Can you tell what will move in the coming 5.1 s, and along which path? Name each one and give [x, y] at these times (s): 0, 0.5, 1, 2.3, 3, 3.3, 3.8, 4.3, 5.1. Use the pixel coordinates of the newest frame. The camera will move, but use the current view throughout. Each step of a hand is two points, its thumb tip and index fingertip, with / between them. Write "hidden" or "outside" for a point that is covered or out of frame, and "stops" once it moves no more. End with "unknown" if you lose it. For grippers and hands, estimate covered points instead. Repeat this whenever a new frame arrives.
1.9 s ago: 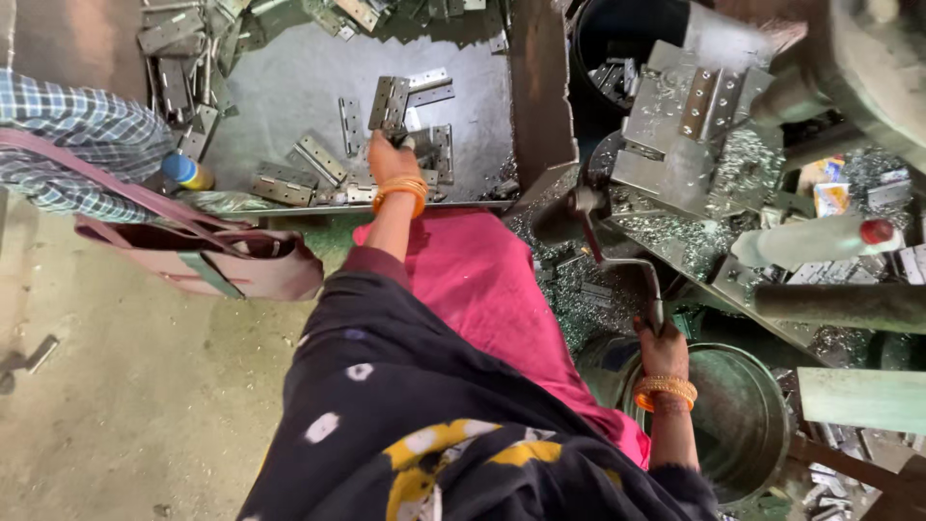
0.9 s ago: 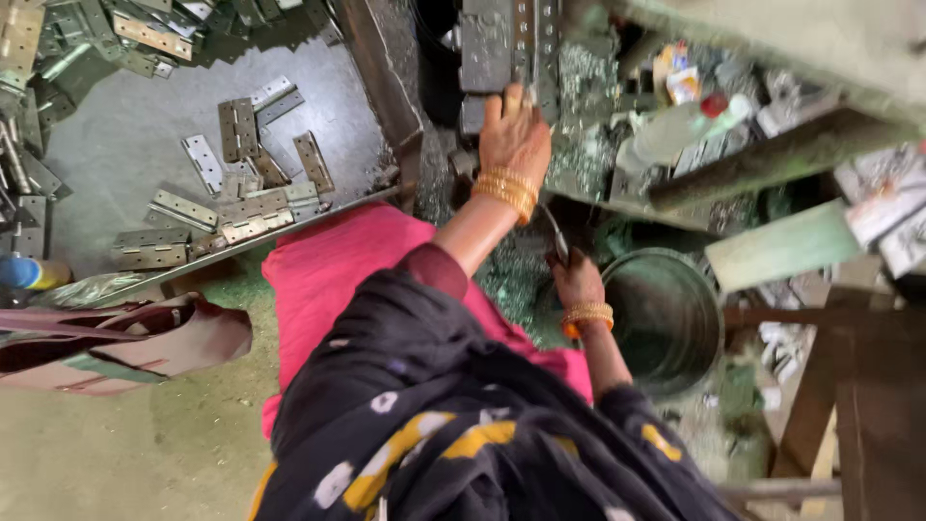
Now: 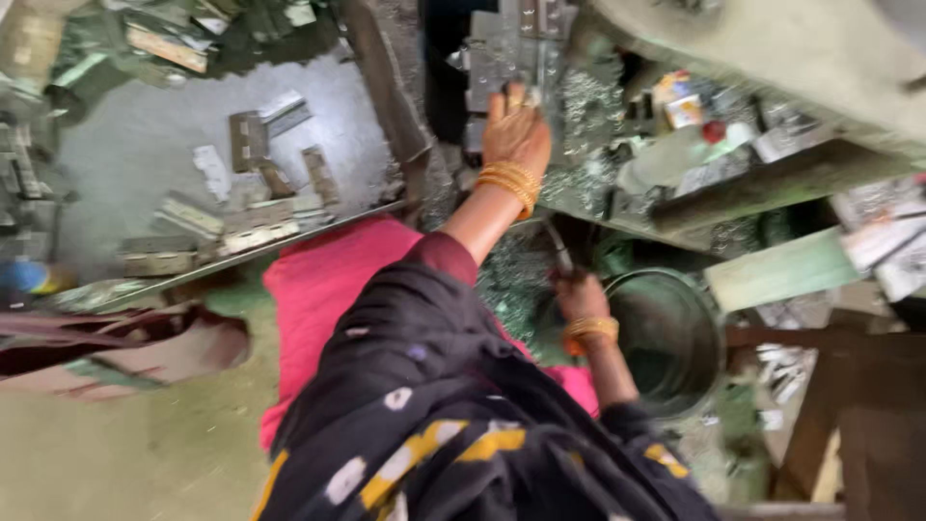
bent metal lever handle: [550, 226] [545, 204] [555, 228] [547, 218] [553, 209] [538, 205] [542, 207] [539, 204] [559, 207]
small stack of steel hinges: [532, 75] [531, 44] [527, 125] [525, 70] [526, 55] [504, 50] [525, 46] [525, 46] hidden
small stack of steel hinges: [259, 227] [259, 227] [259, 227] [259, 227] [259, 227] [259, 227] [238, 213] [516, 123] [532, 87]
left hand: [527, 120]/[523, 120] [536, 106]/[527, 107] [555, 132]/[558, 114] [528, 120]/[524, 131] [534, 98]/[524, 88] [509, 98]/[510, 84] [242, 218]/[231, 207] [517, 154]/[515, 133] [536, 133]/[531, 136]

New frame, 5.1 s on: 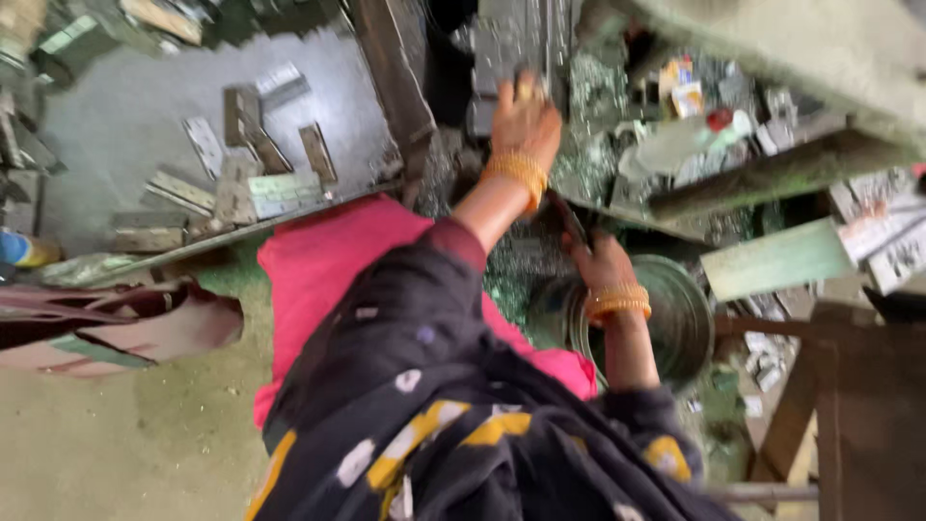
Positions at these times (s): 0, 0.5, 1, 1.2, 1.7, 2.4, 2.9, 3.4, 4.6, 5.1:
bent metal lever handle: [558, 204] [544, 218] [559, 220] [545, 205] [559, 219] [559, 220] [555, 214] [545, 215] [547, 204] [550, 211]
small stack of steel hinges: [538, 80] [534, 58] [556, 52] [536, 99] [551, 104] [544, 96] [545, 66] [537, 40] [559, 39] [559, 39]
small stack of steel hinges: [285, 194] [285, 194] [285, 194] [285, 194] [285, 194] [285, 194] [285, 194] [285, 194] [547, 83] [566, 106]
left hand: [540, 127]/[535, 130] [533, 102]/[530, 90] [551, 89]/[541, 88] [531, 149]/[528, 131] [562, 143]/[555, 141] [542, 136]/[537, 134] [532, 121]/[526, 122] [554, 93]/[546, 91] [531, 109]/[529, 69] [549, 133]/[544, 109]

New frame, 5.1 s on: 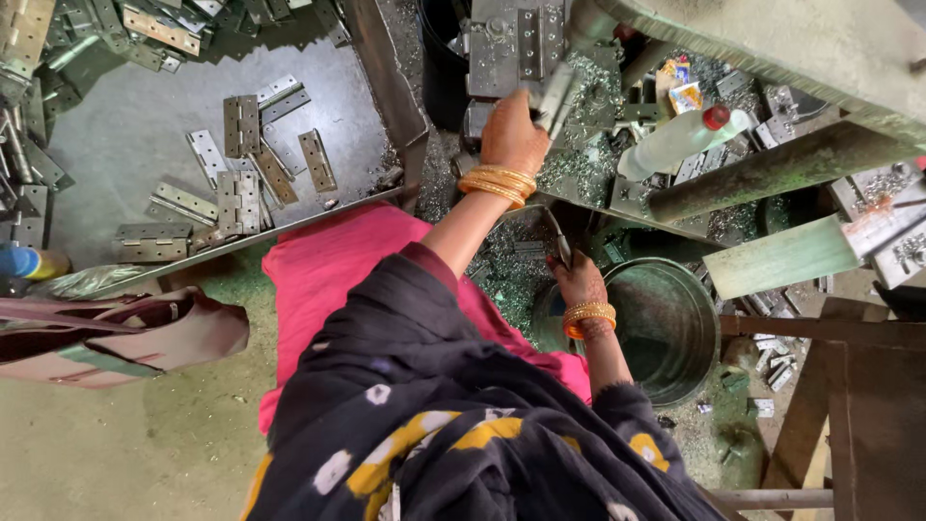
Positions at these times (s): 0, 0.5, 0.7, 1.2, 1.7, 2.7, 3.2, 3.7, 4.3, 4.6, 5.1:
small stack of steel hinges: [540, 42] [540, 42] [540, 42] [540, 42] [543, 3] outside outside hidden hidden hidden hidden
small stack of steel hinges: [553, 98] [549, 115] [550, 102] [547, 85] [543, 79] [545, 126] [537, 108] [535, 89] [538, 76] [533, 40] [535, 38]
left hand: [539, 127]/[534, 104] [557, 144]/[544, 139] [554, 145]/[537, 153] [547, 130]/[536, 128] [537, 115]/[531, 110] [529, 166]/[530, 140] [558, 141]/[537, 129] [543, 131]/[534, 126] [534, 118]/[525, 120] [536, 106]/[530, 106] [537, 70]/[531, 49]
right hand: [550, 259]/[564, 260] [565, 250]/[582, 243] [562, 246]/[582, 237] [560, 256]/[570, 248] [556, 256]/[564, 255] [568, 246]/[573, 233] [564, 246]/[574, 228] [556, 261]/[566, 258] [566, 257]/[571, 258] [565, 255]/[568, 256] [566, 252]/[575, 257]

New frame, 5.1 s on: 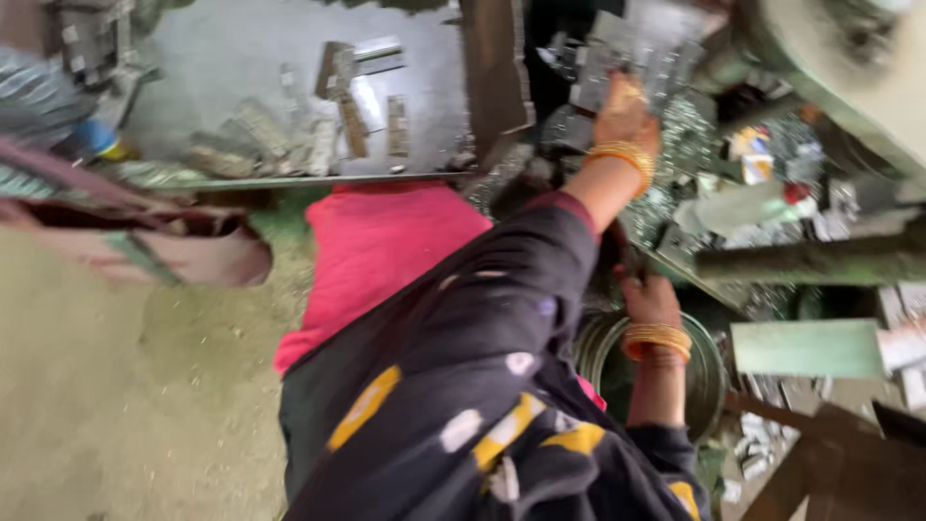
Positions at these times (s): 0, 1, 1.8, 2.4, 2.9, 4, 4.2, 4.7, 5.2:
bent metal lever handle: [616, 232] [605, 229] [623, 243] [631, 238] [613, 237] [619, 226] [622, 226] [637, 239] [617, 239]
small stack of steel hinges: [314, 148] [294, 147] [648, 153] [654, 113] [655, 98] [654, 118] [643, 161] [649, 146] [648, 117]
left hand: [645, 100]/[643, 79] [313, 145]/[303, 135] [645, 198]/[649, 176] [643, 153]/[632, 157] [643, 150]/[638, 146] [623, 165]/[638, 139] [648, 177]/[677, 161] [634, 182]/[631, 169] [641, 165]/[633, 166]
right hand: [612, 284]/[618, 292] [608, 280]/[620, 290] [617, 285]/[628, 283] [622, 284]/[628, 280] [612, 280]/[624, 284] [636, 271]/[663, 261] [634, 268]/[660, 253] [636, 264]/[657, 248] [619, 281]/[628, 293]

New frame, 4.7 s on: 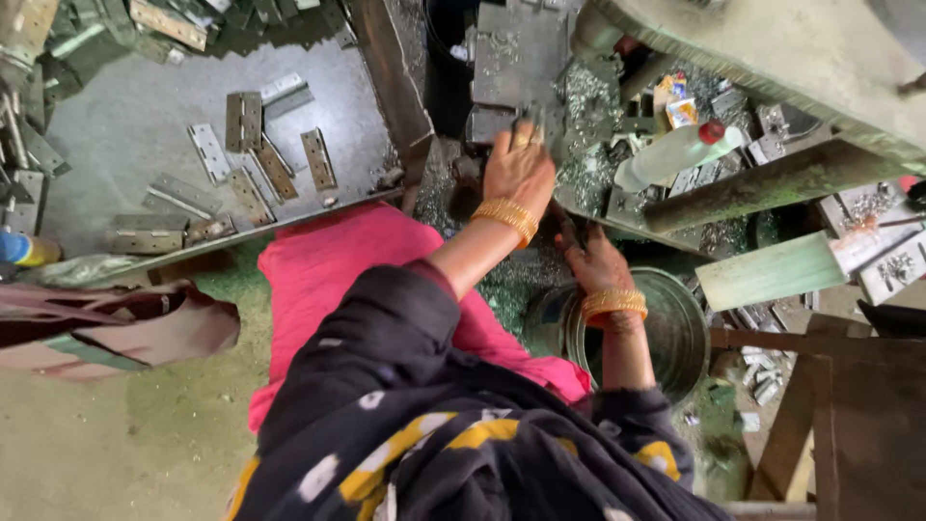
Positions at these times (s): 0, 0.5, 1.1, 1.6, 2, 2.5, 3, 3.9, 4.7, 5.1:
bent metal lever handle: [557, 214] [545, 216] [547, 214] [543, 225] [538, 214] [541, 200] [557, 160] [552, 216] [548, 217] [543, 221]
small stack of steel hinges: [538, 124] [533, 97] [540, 60] [535, 42] [544, 59] [544, 59] [544, 59] hidden hidden hidden
small stack of steel hinges: [252, 198] [252, 198] [252, 198] [252, 198] [252, 198] [279, 175] [482, 192] [551, 87] [548, 69] [549, 55]
left hand: [537, 162]/[531, 150] [541, 143]/[536, 145] [532, 116]/[529, 123] [545, 90]/[545, 75] [312, 163]/[312, 153] [296, 186]/[282, 176] [463, 184]/[457, 172] [553, 123]/[544, 124] [545, 108]/[536, 111] [548, 96]/[543, 95]
right hand: [563, 237]/[581, 216] [558, 256]/[571, 265] [562, 259]/[563, 260] [557, 265]/[574, 269] [556, 268]/[569, 277] [542, 239]/[568, 223] [495, 211]/[487, 193] [563, 265]/[570, 262] stops

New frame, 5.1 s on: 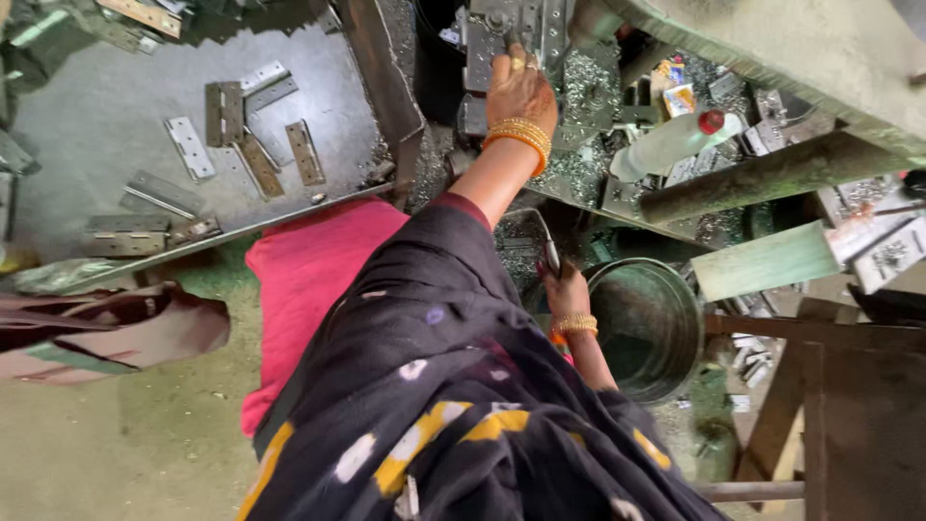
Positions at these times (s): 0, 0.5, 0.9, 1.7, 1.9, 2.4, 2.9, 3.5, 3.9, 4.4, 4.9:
bent metal lever handle: [534, 211] [545, 195] [545, 209] [543, 211] [544, 215] [543, 191] [535, 210] [541, 211] [555, 216] [548, 212] [538, 215]
small stack of steel hinges: [538, 38] [535, 131] [531, 94] [536, 81] [532, 84] [535, 45] [535, 32] [548, 43] stops
bunch of steel hinges: [126, 236] [126, 236] [126, 236] [126, 236] [126, 236] [126, 236] [126, 236] [89, 259] [244, 169] [256, 128] [488, 162]
left hand: [538, 82]/[533, 80] [544, 158]/[564, 138] [544, 137]/[531, 131] [537, 126]/[526, 125] [541, 123]/[530, 126] [538, 101]/[523, 103] [543, 88]/[533, 85] [182, 215]/[132, 225] [284, 157]/[278, 159] [254, 141]/[257, 143] [477, 164]/[465, 126]
right hand: [556, 256]/[564, 255] [563, 239]/[581, 225] [557, 244]/[571, 222] [553, 254]/[563, 258] [553, 257]/[559, 257] [554, 255]/[565, 255] [553, 256]/[561, 254] [555, 266]/[565, 270] [566, 270]/[573, 271] [557, 266]/[569, 262] [546, 266]/[564, 262]

